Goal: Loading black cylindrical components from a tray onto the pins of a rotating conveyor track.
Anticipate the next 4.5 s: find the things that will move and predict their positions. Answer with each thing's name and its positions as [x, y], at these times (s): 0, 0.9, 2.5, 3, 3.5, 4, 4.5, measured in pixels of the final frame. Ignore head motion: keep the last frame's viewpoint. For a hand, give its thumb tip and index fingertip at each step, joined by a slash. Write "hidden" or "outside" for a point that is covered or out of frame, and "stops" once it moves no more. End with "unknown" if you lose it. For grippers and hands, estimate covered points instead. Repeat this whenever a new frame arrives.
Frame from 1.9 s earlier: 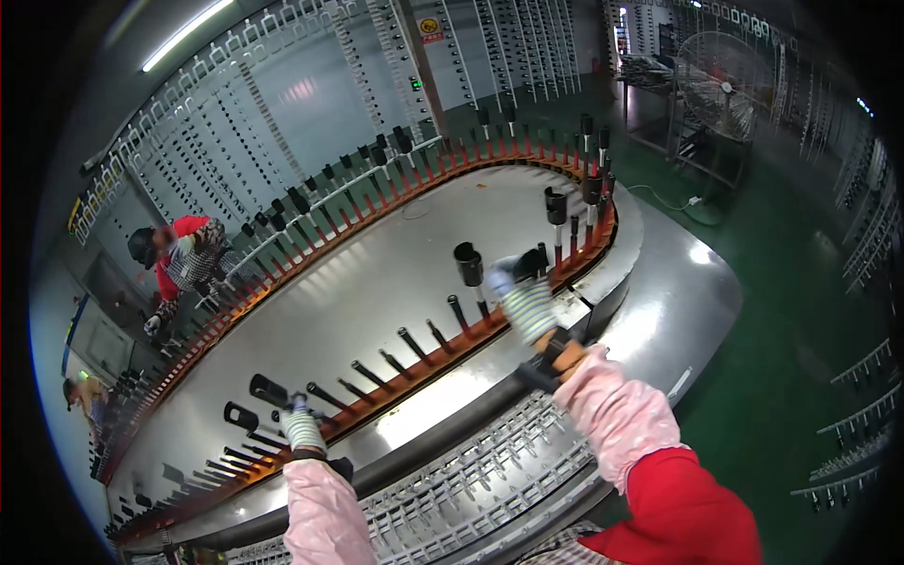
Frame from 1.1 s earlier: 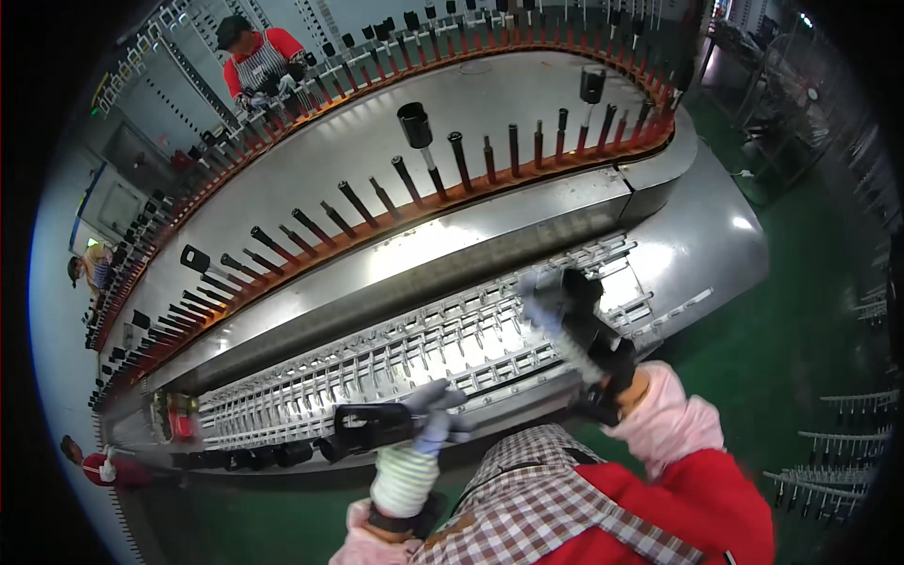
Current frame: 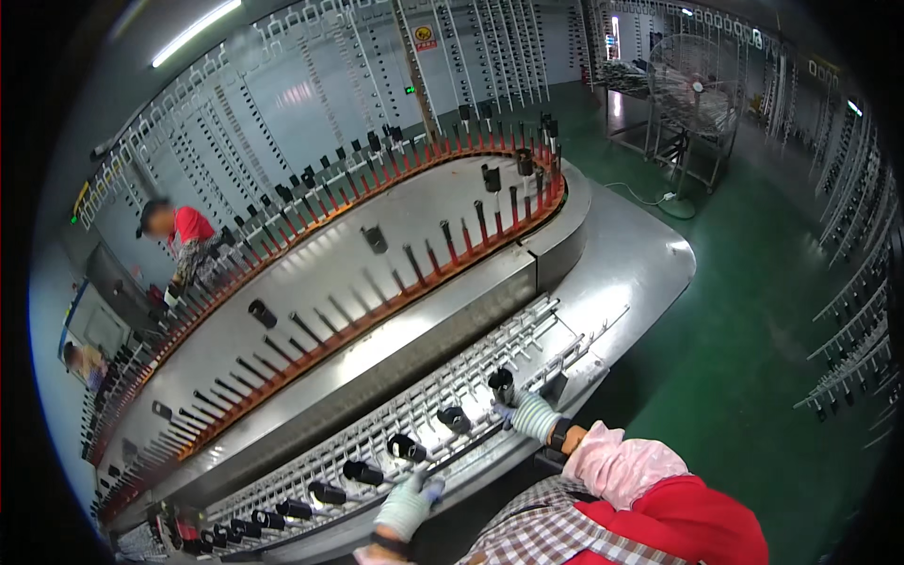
first white pegged rack: [427, 460] [427, 460] [442, 491] [449, 372] [617, 337] [839, 255] hidden
black cylindrical component: [405, 448] hidden [437, 463] hidden hidden hidden hidden
black cylindrical component: [501, 381] [504, 420] [525, 409] [502, 326] hidden hidden hidden
black cylindrical component: [453, 418] hidden [475, 439] [441, 363] hidden hidden hidden
black cylindrical component: [374, 239] [378, 224] [564, 379] [555, 288] hidden hidden hidden
black cylindrical component: hidden [548, 152] [595, 352] [603, 263] hidden hidden hidden
left hand: [438, 482]/[431, 475] [413, 228]/[410, 230] [541, 438]/[532, 429] [357, 386]/[362, 393] [509, 190]/[515, 198] [733, 333]/[732, 350] unknown
right hand: [495, 405]/[495, 402] [571, 216]/[568, 205] [591, 381]/[582, 370] [586, 293]/[586, 290] [625, 344]/[635, 337] [744, 446]/[755, 438] [766, 563]/[780, 559]

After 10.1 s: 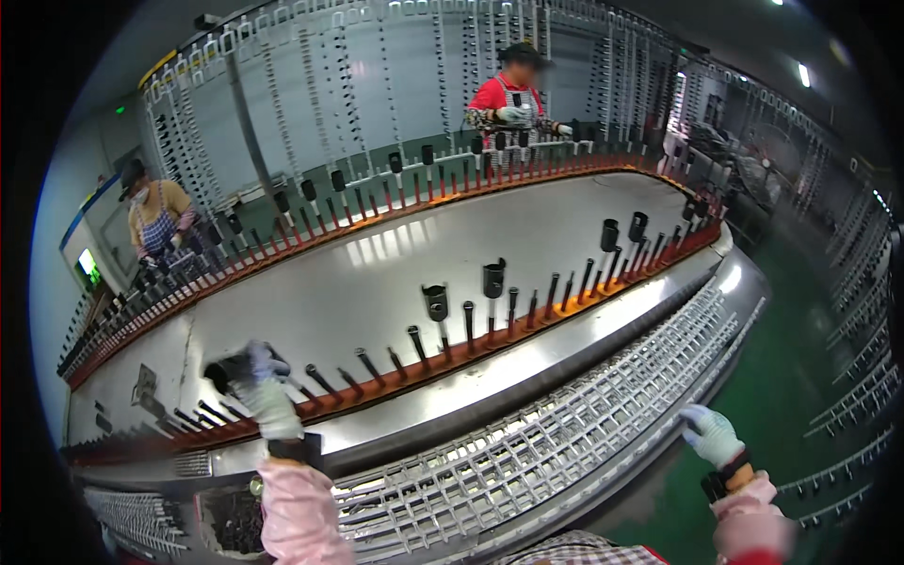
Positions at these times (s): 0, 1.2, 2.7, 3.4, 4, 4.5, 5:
black cylindrical component: [226, 371] outside outside outside outside [630, 519] [605, 468]
black cylindrical component: hidden hidden outside [557, 554] stops
black cylindrical component: [436, 301] [653, 269] [568, 522] [591, 519] stops
black cylindrical component: hidden hidden hidden [609, 230] [596, 233] [671, 437] [609, 440]
left hand: [258, 353]/[264, 357] [376, 531]/[367, 522] [422, 539]/[422, 536] [414, 547]/[413, 541] outside [584, 508]/[572, 497] [560, 472]/[554, 473]
right hand: [681, 431]/[679, 412] [639, 264]/[638, 259] [516, 523]/[510, 507] [561, 402]/[546, 390] [574, 261]/[570, 254] [624, 460]/[617, 453] [588, 458]/[582, 450]

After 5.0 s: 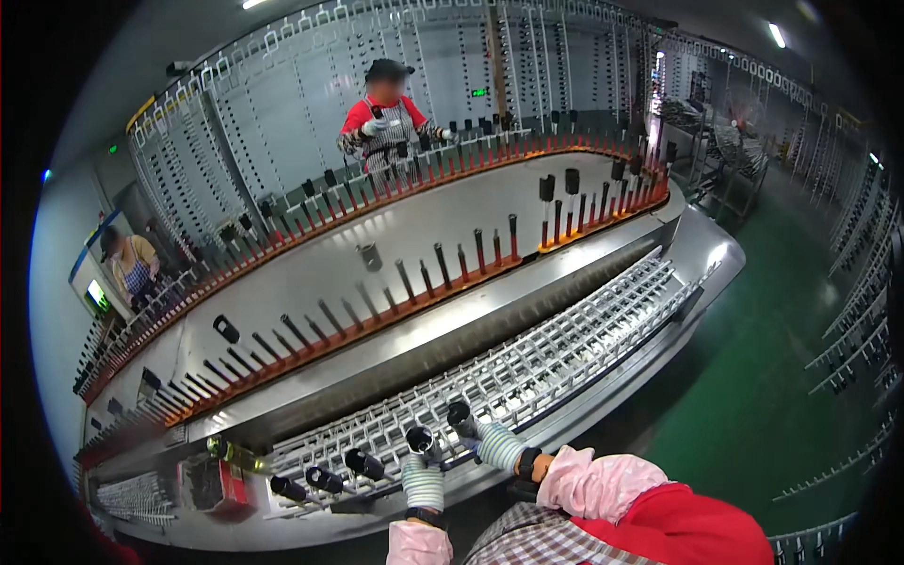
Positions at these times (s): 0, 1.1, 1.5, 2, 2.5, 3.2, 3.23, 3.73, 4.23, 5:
black cylindrical component: [460, 417] [484, 423] stops
black cylindrical component: hidden [550, 199] [559, 211] [626, 369] [596, 358] [656, 298] stops
black cylindrical component: hidden [552, 203] [528, 201] [565, 384] [539, 389] stops
black cylindrical component: hidden hidden hidden hidden hidden [551, 182] [551, 182] [627, 195] [653, 191] [655, 323]
black cylindrical component: hidden hidden hidden hidden hidden [653, 155] [653, 155] [623, 168] [629, 171] hidden
left hand: [436, 446]/[434, 447] [400, 521]/[397, 518] [404, 511]/[398, 514] [435, 474]/[429, 473] [434, 454]/[430, 458] [403, 487]/[399, 482] [401, 491]/[395, 485] [414, 496]/[404, 497] [376, 519]/[372, 515] [412, 462]/[404, 463]
right hand: [466, 436]/[465, 428] [513, 225]/[517, 219] [531, 228]/[534, 227] [553, 396]/[536, 400] [559, 393]/[553, 385] [560, 232]/[561, 218] [548, 231]/[549, 217] [604, 194]/[605, 194] [617, 200]/[609, 207] [625, 349]/[619, 342]

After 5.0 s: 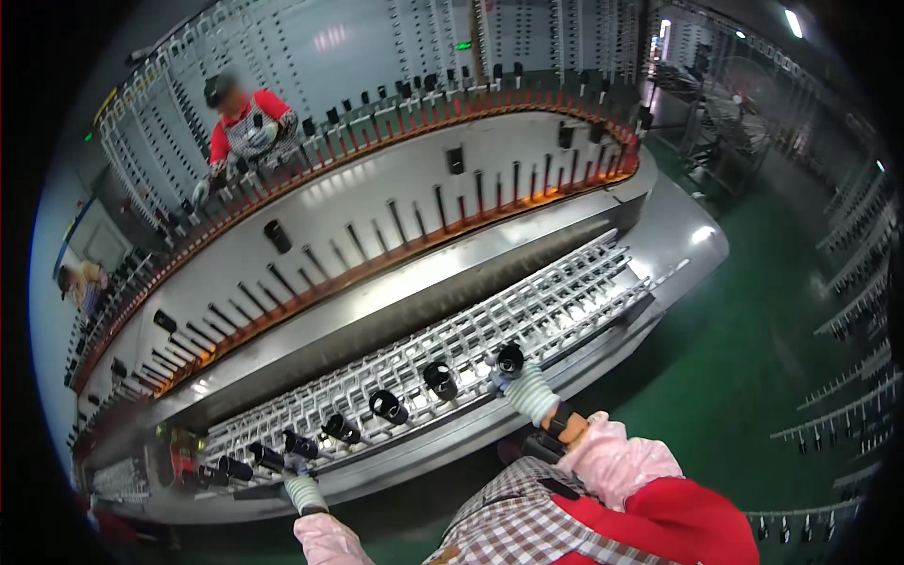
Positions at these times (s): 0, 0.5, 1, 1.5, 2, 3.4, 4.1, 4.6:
black cylindrical component: [510, 359] [490, 354] [444, 383] [444, 383] [444, 383] [444, 383] [444, 383] hidden
black cylindrical component: hidden [530, 118] [530, 118] [481, 124] [558, 145] [583, 351] [585, 316] [585, 316]
black cylindrical component: hidden hidden hidden [593, 135] [593, 135] [537, 340] stops
black cylindrical component: hidden hidden hidden hidden hidden [624, 113] [624, 113] [519, 111]
left hand: [303, 455]/[298, 454] [374, 466]/[359, 459] [449, 427]/[433, 422] [442, 425]/[436, 431] [428, 450]/[421, 450] [445, 397]/[445, 402] [430, 404]/[429, 409] [438, 435]/[432, 435]
right hand: [493, 372]/[488, 362] [494, 378]/[482, 373] [478, 194]/[486, 180] [436, 207]/[437, 193] [507, 167]/[505, 165] [546, 349]/[538, 340] [565, 257]/[555, 245] [464, 186]/[460, 188]

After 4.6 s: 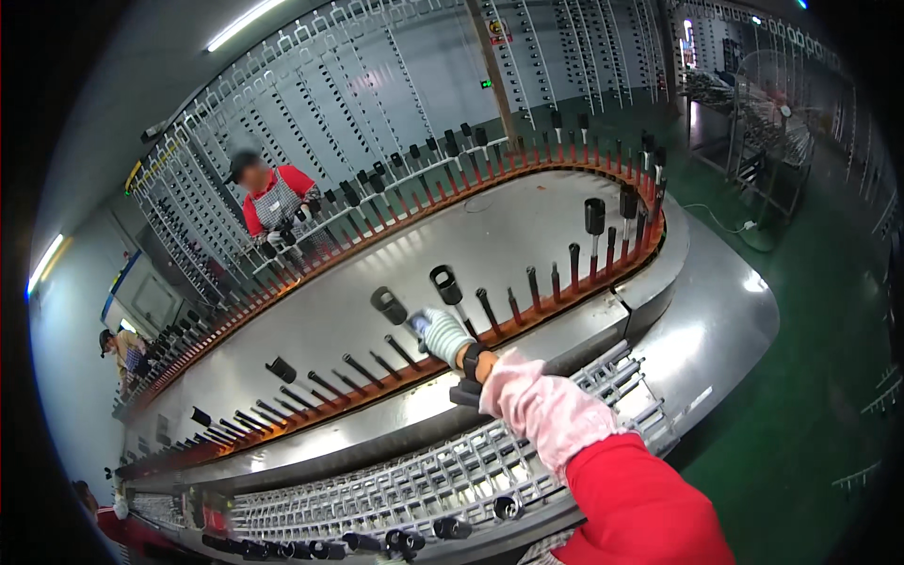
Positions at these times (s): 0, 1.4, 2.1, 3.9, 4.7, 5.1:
second white pegged rack: [445, 541] [445, 541] [445, 541] [894, 314] hidden hidden
black cylindrical component: [388, 305] [584, 519] [710, 437] hidden hidden hidden
black cylindrical component: [595, 215] [621, 408] [603, 443] hidden hidden hidden
left hand: [395, 546]/[393, 543] [384, 537]/[387, 535] [400, 524]/[398, 521] [859, 429]/[854, 430] unknown
right hand: [411, 331]/[412, 328] [593, 439]/[590, 424] [650, 435]/[650, 430] unknown

